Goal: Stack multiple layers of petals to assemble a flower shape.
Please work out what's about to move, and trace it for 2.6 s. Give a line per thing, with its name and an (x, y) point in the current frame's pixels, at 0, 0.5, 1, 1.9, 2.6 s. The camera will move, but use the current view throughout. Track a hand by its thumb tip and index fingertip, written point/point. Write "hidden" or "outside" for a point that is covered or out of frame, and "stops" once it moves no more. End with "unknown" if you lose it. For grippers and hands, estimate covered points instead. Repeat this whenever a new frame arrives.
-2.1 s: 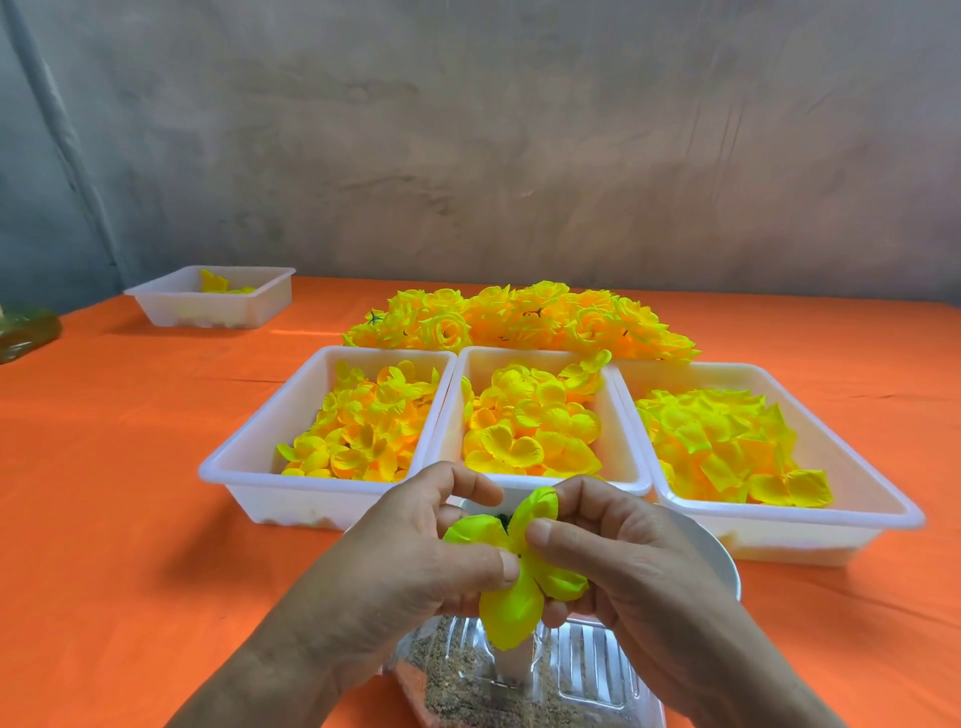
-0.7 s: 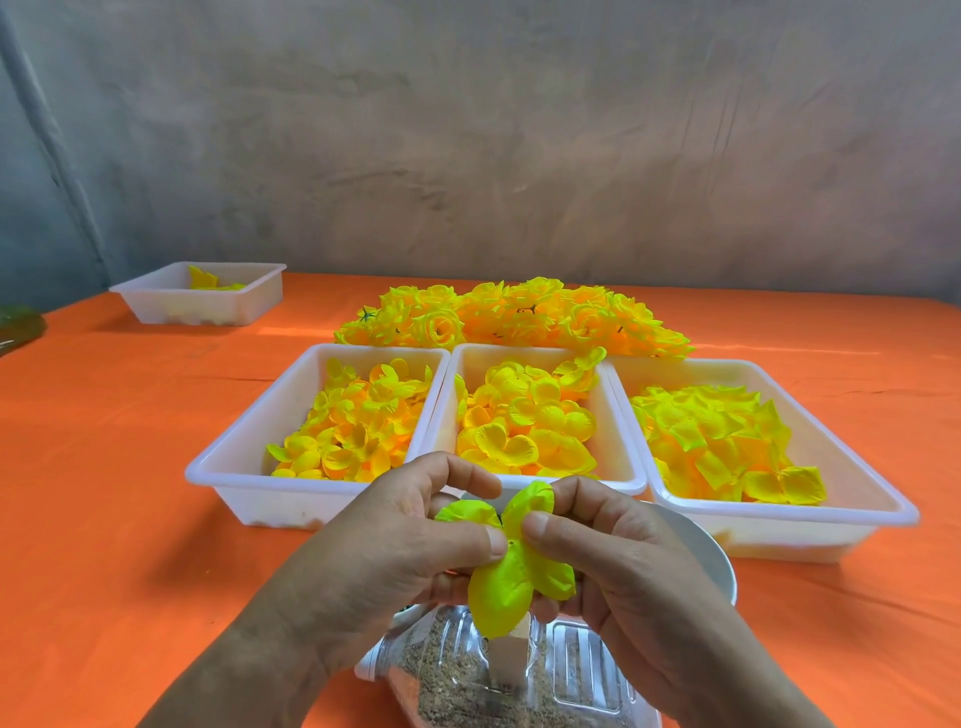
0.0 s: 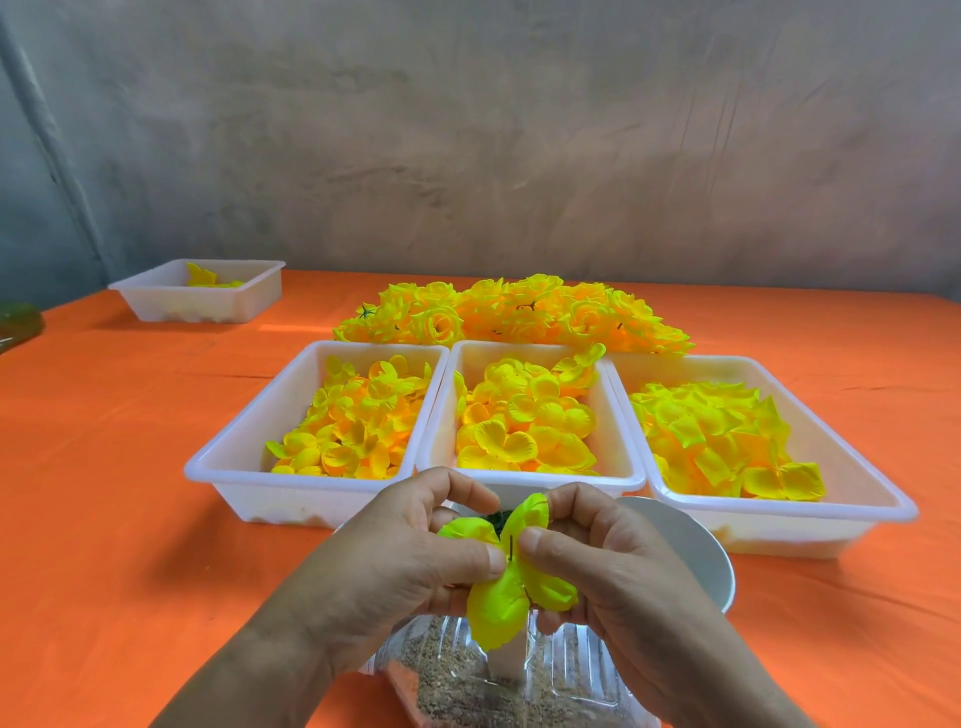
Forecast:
small yellow petal layer: (508, 569) (507, 598) (507, 604) (509, 617) (509, 612)
left hand: (506, 568)/(505, 507) (503, 591)/(508, 535) (501, 592)/(504, 551) (498, 612)/(491, 554) (580, 637)/(561, 618)
right hand: (497, 552)/(516, 533) (512, 563)/(513, 524) (504, 564)/(505, 546) (520, 576)/(534, 571) (603, 512)/(597, 521)

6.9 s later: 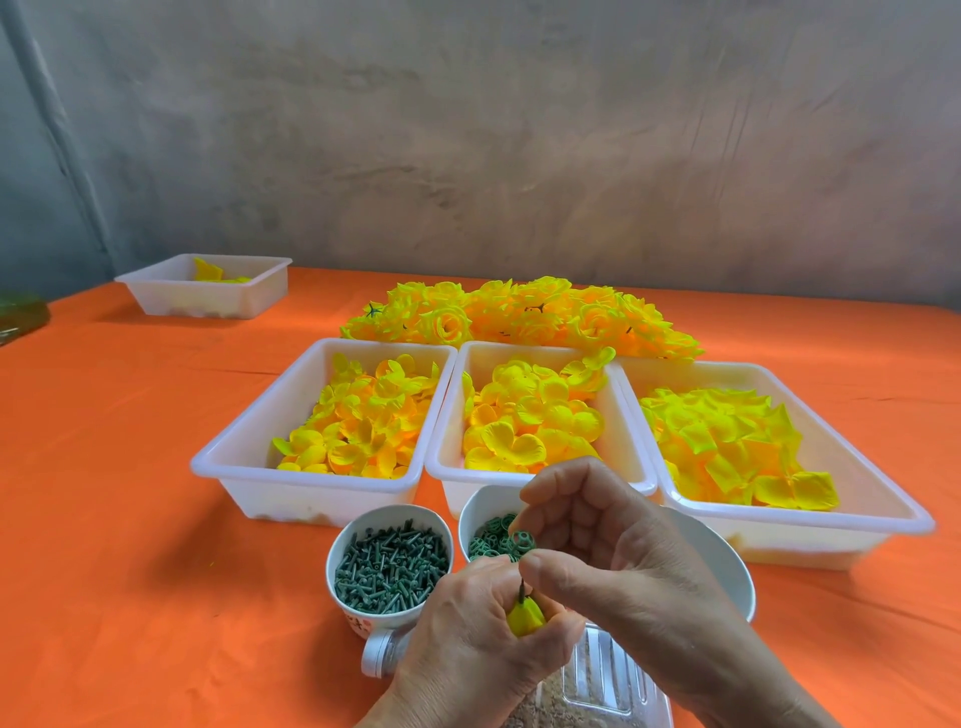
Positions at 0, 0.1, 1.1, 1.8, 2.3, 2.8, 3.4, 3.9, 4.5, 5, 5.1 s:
small yellow petal layer: hidden hidden hidden hidden (519, 637) (519, 648) (525, 646) (525, 649) (541, 640) (538, 633) (538, 631)
green plastic ring: (521, 543) (522, 547) hidden hidden (523, 609) (525, 614) (527, 610) hidden hidden hidden hidden

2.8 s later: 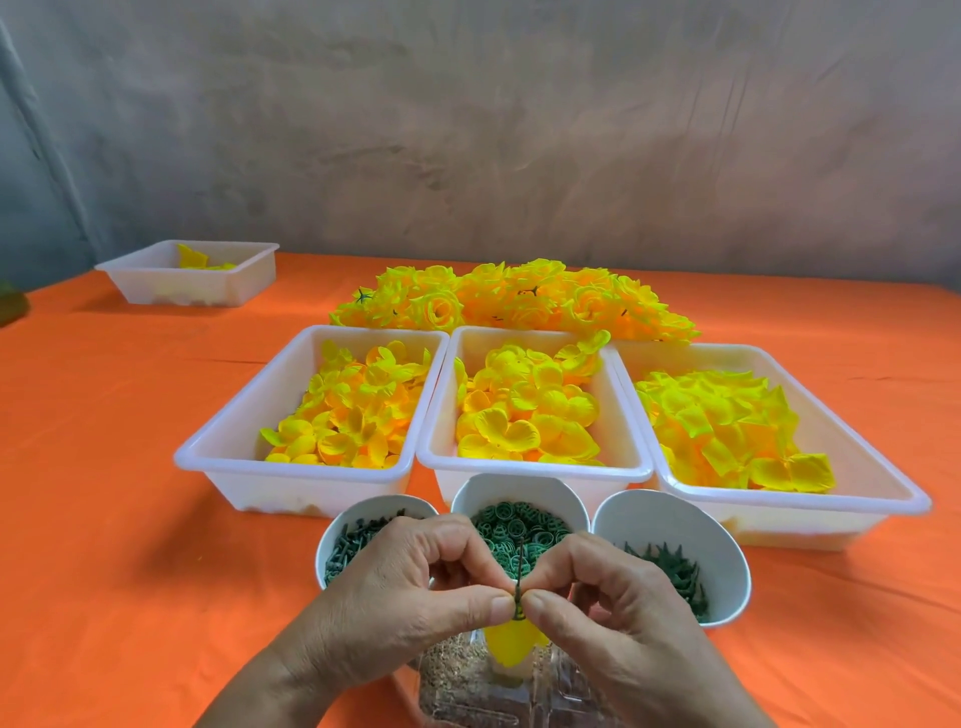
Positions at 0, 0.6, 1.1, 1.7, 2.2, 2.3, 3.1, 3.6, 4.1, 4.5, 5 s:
small yellow petal layer: (514, 639) (522, 638) (523, 635) (528, 612) (527, 606) (526, 605) (524, 596) (521, 630) stops
yellow four-lobed petal layer: hidden hidden hidden hidden hidden hidden (546, 339) (532, 364) (531, 381) (527, 403) (527, 410)
left hand: (519, 606)/(508, 594) (525, 619)/(524, 587) (561, 614)/(548, 600) (557, 605)/(539, 603) unknown
right hand: (516, 601)/(521, 612) (536, 588)/(523, 591) (566, 527)/(554, 527) (564, 398)/(549, 403) unknown

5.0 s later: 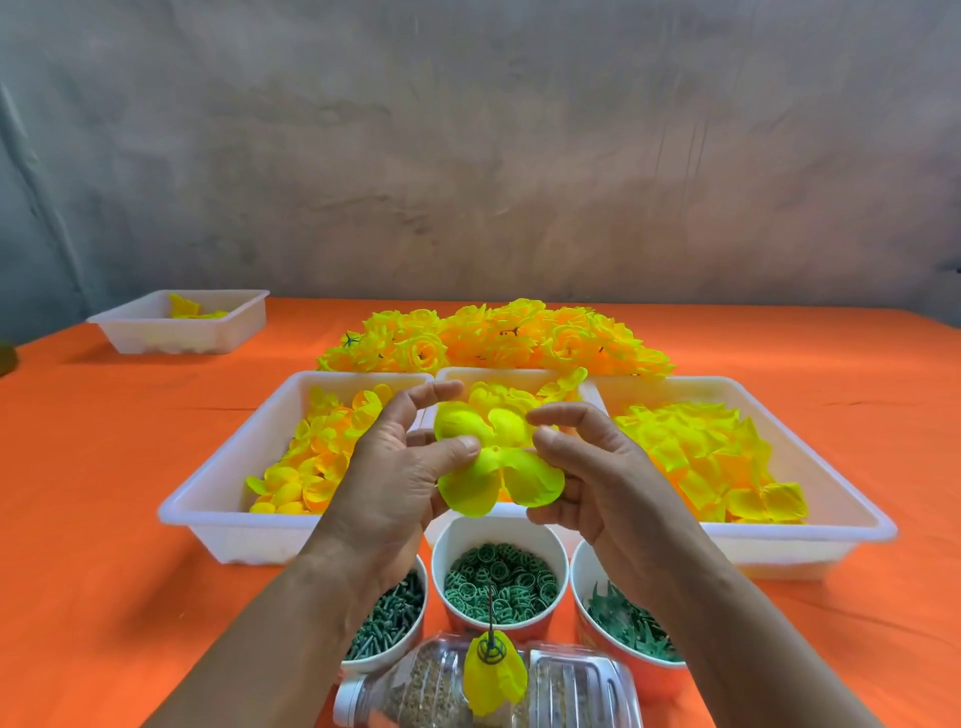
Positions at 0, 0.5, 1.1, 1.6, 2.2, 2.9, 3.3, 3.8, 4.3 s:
yellow four-lobed petal layer: (497, 456) (488, 495) (489, 590) stops
left hand: (476, 438)/(469, 385) (498, 502)/(485, 452) (488, 607)/(492, 555) (488, 623)/(490, 550) (486, 621)/(487, 547) (490, 626)/(489, 550) (486, 634)/(489, 550) (496, 619)/(485, 544) (493, 619)/(489, 542)
right hand: (526, 435)/(523, 425) (512, 480)/(505, 452) (483, 600)/(497, 554) (503, 593)/(496, 552) (500, 596)/(498, 552) (499, 592)/(498, 554) (501, 602)/(497, 559) stops

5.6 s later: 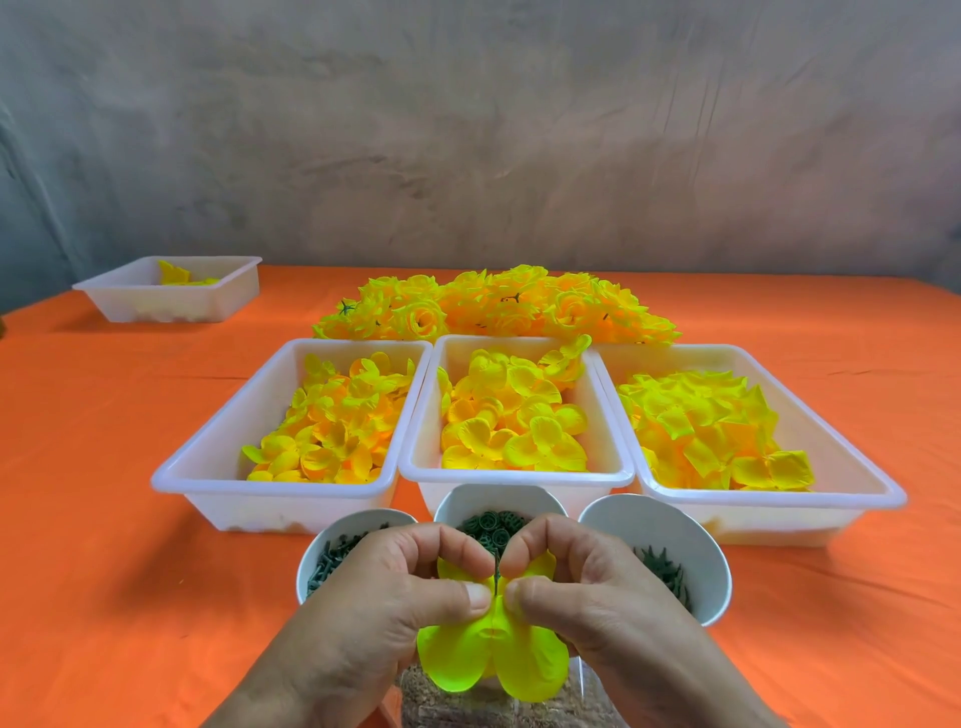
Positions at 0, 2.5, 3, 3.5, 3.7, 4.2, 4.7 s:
yellow four-lobed petal layer: (494, 627) hidden hidden hidden (498, 695) stops
yellow four-lobed petal layer: hidden hidden hidden hidden (548, 372) (479, 444) (490, 446)

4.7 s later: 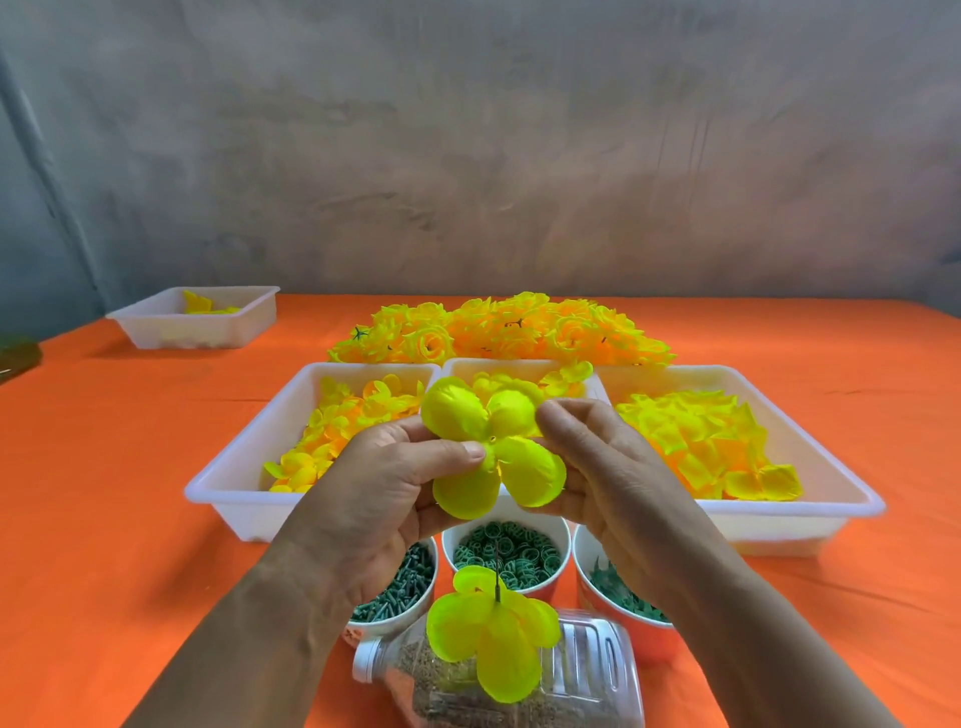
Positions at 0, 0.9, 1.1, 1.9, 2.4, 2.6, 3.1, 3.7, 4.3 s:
yellow four-lobed petal layer: (491, 450) (499, 536) (499, 541) (497, 546) (498, 549) (497, 551) (497, 573) (498, 596) (497, 612)
left hand: (486, 456)/(501, 434) (493, 550)/(515, 507) (491, 560)/(508, 512) (502, 574)/(497, 504) (495, 558)/(499, 503) (494, 563)/(501, 504) (497, 585)/(508, 519) (495, 601)/(495, 564) (497, 622)/(489, 581)
right hand: (536, 416)/(521, 407) (494, 525)/(493, 474) (497, 527)/(491, 480) (495, 521)/(491, 477) (501, 532)/(493, 472) (500, 533)/(493, 473) (496, 547)/(494, 498) (499, 576)/(497, 519) (496, 597)/(495, 530)

